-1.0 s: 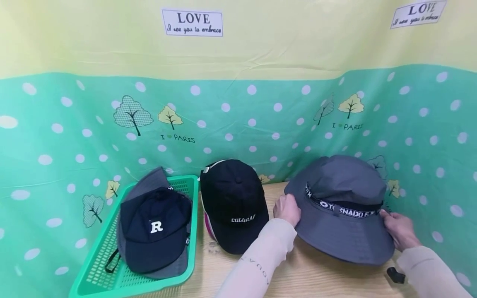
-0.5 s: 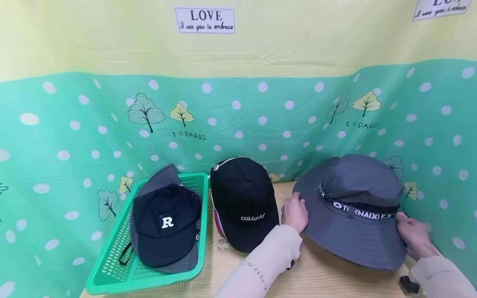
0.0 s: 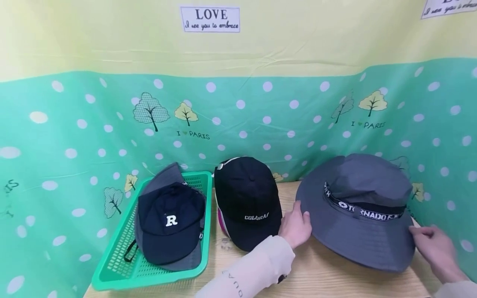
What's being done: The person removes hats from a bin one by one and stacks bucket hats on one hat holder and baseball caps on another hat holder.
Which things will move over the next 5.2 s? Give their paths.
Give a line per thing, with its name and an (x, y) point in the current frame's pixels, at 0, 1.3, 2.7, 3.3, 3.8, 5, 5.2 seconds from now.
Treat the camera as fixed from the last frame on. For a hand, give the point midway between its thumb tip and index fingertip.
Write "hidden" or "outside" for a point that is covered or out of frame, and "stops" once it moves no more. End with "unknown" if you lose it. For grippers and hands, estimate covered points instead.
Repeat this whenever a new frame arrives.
left hand: (303, 206) (286, 230) (206, 223) (172, 208) (158, 213) (146, 211) (146, 209)

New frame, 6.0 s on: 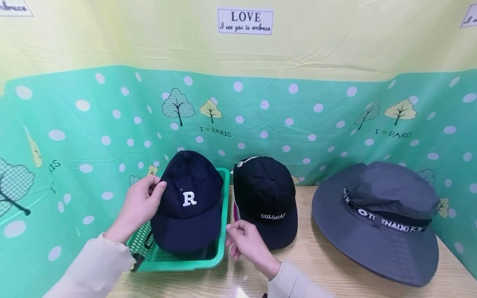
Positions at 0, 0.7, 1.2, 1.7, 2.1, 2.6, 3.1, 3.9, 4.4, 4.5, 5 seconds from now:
navy baseball cap with white R: (189, 201) (209, 222) (225, 202) (250, 176) (266, 168) (269, 189) (269, 202) (268, 197) (268, 202) stops
left hand: (160, 187) (170, 214) (186, 219) (219, 178) (240, 165) (245, 194) (244, 220) (240, 205) (241, 219) (242, 221) (245, 229)
right hand: (224, 231) (236, 216) (254, 197) (280, 175) (293, 168) (293, 200) (293, 215) (294, 205) (292, 216) (293, 217) (296, 227)

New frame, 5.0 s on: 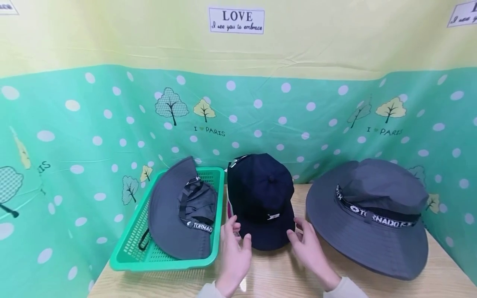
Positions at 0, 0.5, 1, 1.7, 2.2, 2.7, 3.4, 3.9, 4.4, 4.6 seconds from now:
left hand: (239, 227) (213, 215) (176, 186) (159, 180) (161, 179) (161, 177) (152, 188) (157, 203) (162, 192) (162, 195)
right hand: (289, 225) (273, 229) (243, 231) (218, 234) (212, 240) stops

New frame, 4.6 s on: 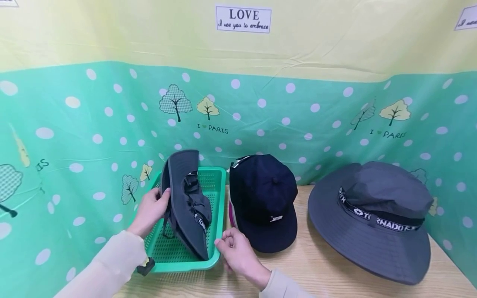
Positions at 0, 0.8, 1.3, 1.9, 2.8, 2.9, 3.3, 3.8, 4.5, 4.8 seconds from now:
gray bucket hat with lettered band: (187, 204) (187, 203) (188, 202) (185, 197) (170, 170) (170, 167) (170, 165) (166, 170) (170, 200) (169, 203)
left hand: (164, 194) (170, 185) (174, 185) (157, 187) (116, 187) (116, 187) (118, 200) (118, 206) (123, 210) (121, 209)
right hand: (214, 242) (190, 198) (189, 184) (205, 181) (213, 194) (213, 194) (215, 187) (207, 195) (210, 197) (211, 194)

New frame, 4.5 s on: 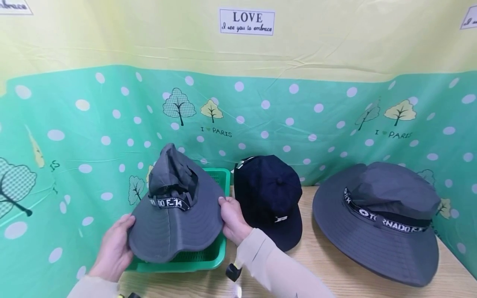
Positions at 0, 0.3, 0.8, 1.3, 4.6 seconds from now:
gray bucket hat with lettered band: (176, 204) (174, 206) (174, 195) (203, 195) (382, 215)
left hand: (128, 213) (126, 212) (117, 195) (132, 183) (325, 205)
right hand: (214, 200) (216, 197) (227, 176) (267, 167) (431, 232)

